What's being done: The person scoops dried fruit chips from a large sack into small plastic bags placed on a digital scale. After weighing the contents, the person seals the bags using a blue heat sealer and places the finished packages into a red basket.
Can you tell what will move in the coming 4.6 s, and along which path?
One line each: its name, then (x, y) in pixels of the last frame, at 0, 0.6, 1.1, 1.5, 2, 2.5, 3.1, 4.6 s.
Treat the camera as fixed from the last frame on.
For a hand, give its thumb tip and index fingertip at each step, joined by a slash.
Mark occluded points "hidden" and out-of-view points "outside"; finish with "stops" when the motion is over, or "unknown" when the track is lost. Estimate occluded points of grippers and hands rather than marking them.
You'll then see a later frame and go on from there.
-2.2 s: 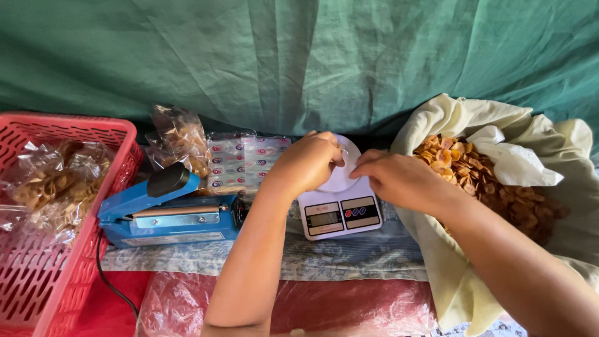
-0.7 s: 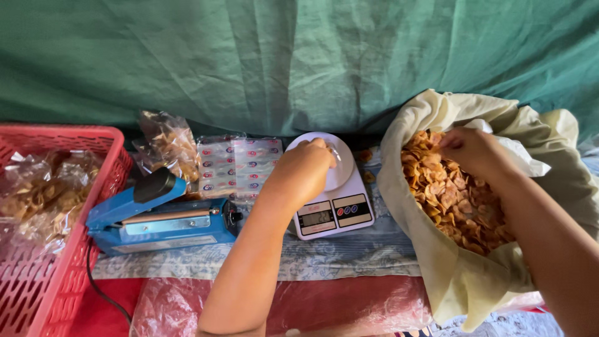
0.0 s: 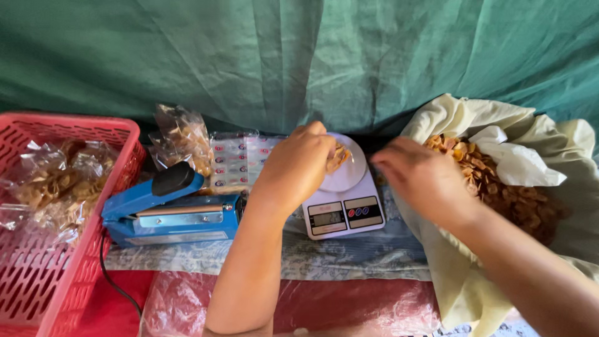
small clear plastic bag of chips: (337, 156) (344, 157) (344, 155) (343, 156) (337, 158) (343, 171) (342, 165) (341, 153)
left hand: (332, 160)/(326, 161) (335, 159)/(343, 160) (333, 164)/(332, 169) (336, 165)/(332, 169) (328, 161)/(330, 162) (337, 179)/(340, 175) (332, 171)/(333, 163) (327, 145)/(322, 132)
right hand: (383, 167)/(381, 159) (441, 193)/(443, 166) (480, 157)/(469, 149) (458, 177)/(463, 167) (372, 202)/(372, 193) (389, 189)/(380, 178) (373, 186)/(351, 165) (372, 146)/(375, 140)

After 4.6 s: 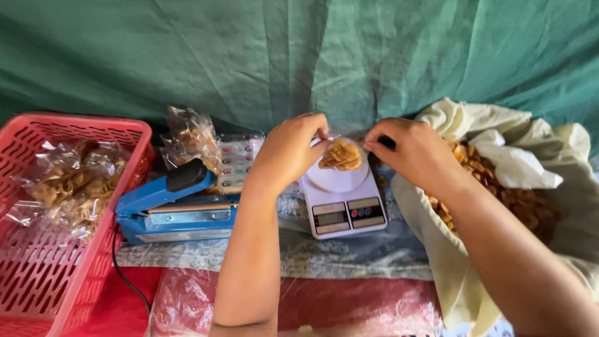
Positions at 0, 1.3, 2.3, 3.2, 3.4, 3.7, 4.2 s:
small clear plastic bag of chips: (342, 153) (342, 101) (360, 101) (345, 119) (342, 113) (338, 116) (344, 117)
left hand: (328, 145)/(324, 133) (346, 87)/(340, 89) (334, 105)/(340, 104) (323, 108)/(325, 107) (321, 107)/(323, 108) (316, 97)/(321, 101) (328, 101)/(338, 100)
right hand: (371, 146)/(374, 140) (367, 102)/(360, 98) (394, 96)/(382, 93) (366, 112)/(367, 108) (368, 106)/(368, 103) (366, 105)/(361, 103) (370, 102)/(367, 99)

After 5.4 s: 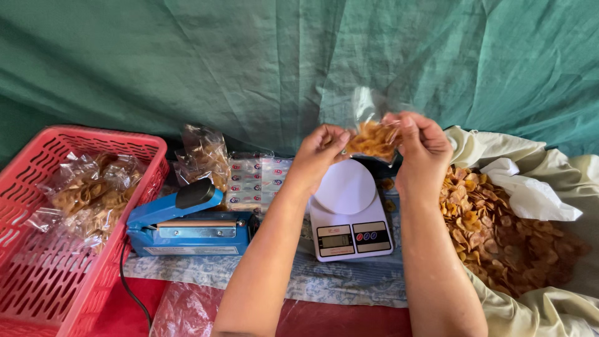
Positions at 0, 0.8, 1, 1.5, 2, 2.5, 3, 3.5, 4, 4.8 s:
small clear plastic bag of chips: (374, 132) (345, 139) (352, 139) (354, 142) (283, 167) (242, 142) stops
left hand: (345, 134)/(346, 132) (328, 122)/(343, 120) (329, 123)/(343, 121) (334, 125)/(350, 126) (362, 138)/(354, 116) (354, 146)/(348, 125) (352, 154)/(349, 131) (339, 136)/(332, 117) (288, 106)/(284, 89) (274, 201)/(275, 198)
right hand: (406, 120)/(402, 117) (372, 142)/(368, 135) (379, 133)/(375, 126) (380, 128)/(378, 122) (296, 147)/(291, 140) (244, 123)/(240, 123) (246, 117)/(242, 118) (253, 125)/(256, 114) (305, 179)/(303, 169) (295, 206)/(293, 201)

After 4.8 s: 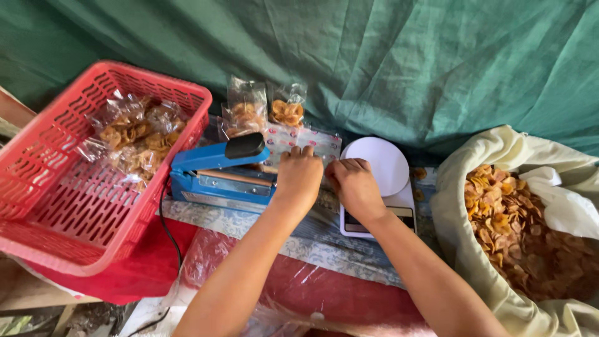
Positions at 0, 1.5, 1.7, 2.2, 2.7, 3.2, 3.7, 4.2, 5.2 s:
blue heat sealer: (226, 183) (231, 196) (220, 208) (202, 218) (207, 224) (187, 216) (193, 224) stops
left hand: (310, 172)/(311, 168) (200, 188)/(188, 159) (179, 202)/(167, 170) (163, 218)/(149, 185) (160, 233)/(149, 187) (150, 232)/(126, 189) (196, 208)/(166, 174) (210, 196)/(185, 164) (310, 163)/(310, 163)
right hand: (331, 180)/(331, 175) (269, 223)/(270, 174) (261, 236)/(260, 185) (246, 242)/(241, 192) (253, 241)/(251, 191) (239, 223)/(231, 173) (274, 190)/(269, 169) (288, 190)/(284, 164) (321, 181)/(318, 171)

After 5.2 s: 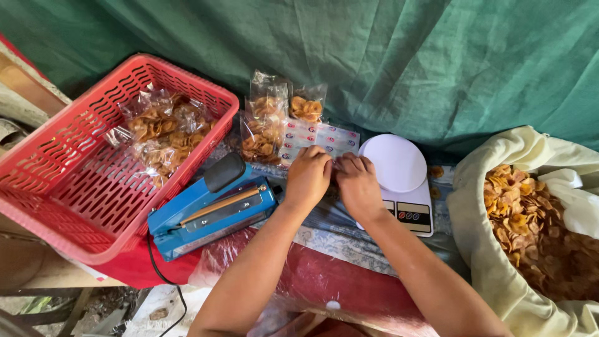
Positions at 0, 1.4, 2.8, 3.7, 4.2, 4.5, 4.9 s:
small clear plastic bag: hidden (392, 174) (408, 164) (412, 160) (413, 160) (416, 166) (414, 171)
left hand: (330, 162)/(329, 162) (361, 184)/(364, 181) (380, 150)/(374, 164) (391, 153)/(383, 168) (398, 152)/(386, 163) (416, 172)/(405, 170) (409, 158)/(403, 160)
right hand: (339, 180)/(336, 170) (423, 164)/(414, 164) (449, 164)/(441, 163) (445, 164)/(436, 164) (444, 163)/(441, 162) (419, 173)/(426, 168) (434, 174)/(434, 168)

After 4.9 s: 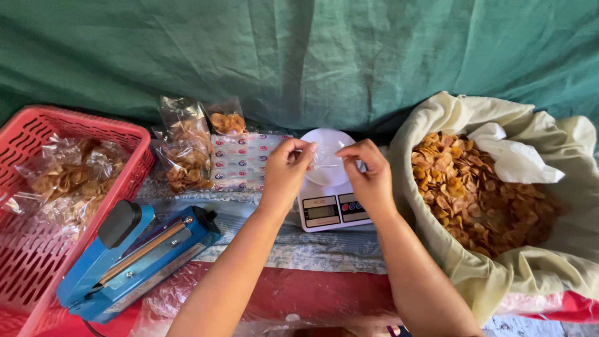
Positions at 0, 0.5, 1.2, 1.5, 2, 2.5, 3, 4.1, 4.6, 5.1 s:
small clear plastic bag: (326, 159) (348, 156) (393, 166) (392, 162) (381, 160) (380, 158) (390, 163) (384, 167) (381, 163) (382, 162)
left hand: (318, 149)/(314, 152) (331, 164)/(341, 159) (382, 175)/(390, 162) (381, 177)/(391, 159) (374, 174)/(381, 149) (370, 170)/(373, 148) (377, 180)/(381, 156) (375, 182)/(378, 163) (373, 179)/(375, 156) (373, 180)/(375, 156)
right hand: (345, 158)/(342, 152) (359, 165)/(364, 157) (468, 211)/(464, 201) (446, 187)/(438, 177) (409, 170)/(402, 155) (469, 195)/(469, 189) (444, 176)/(441, 163) (433, 169)/(436, 158) (442, 152)/(442, 145) (459, 170)/(463, 161)

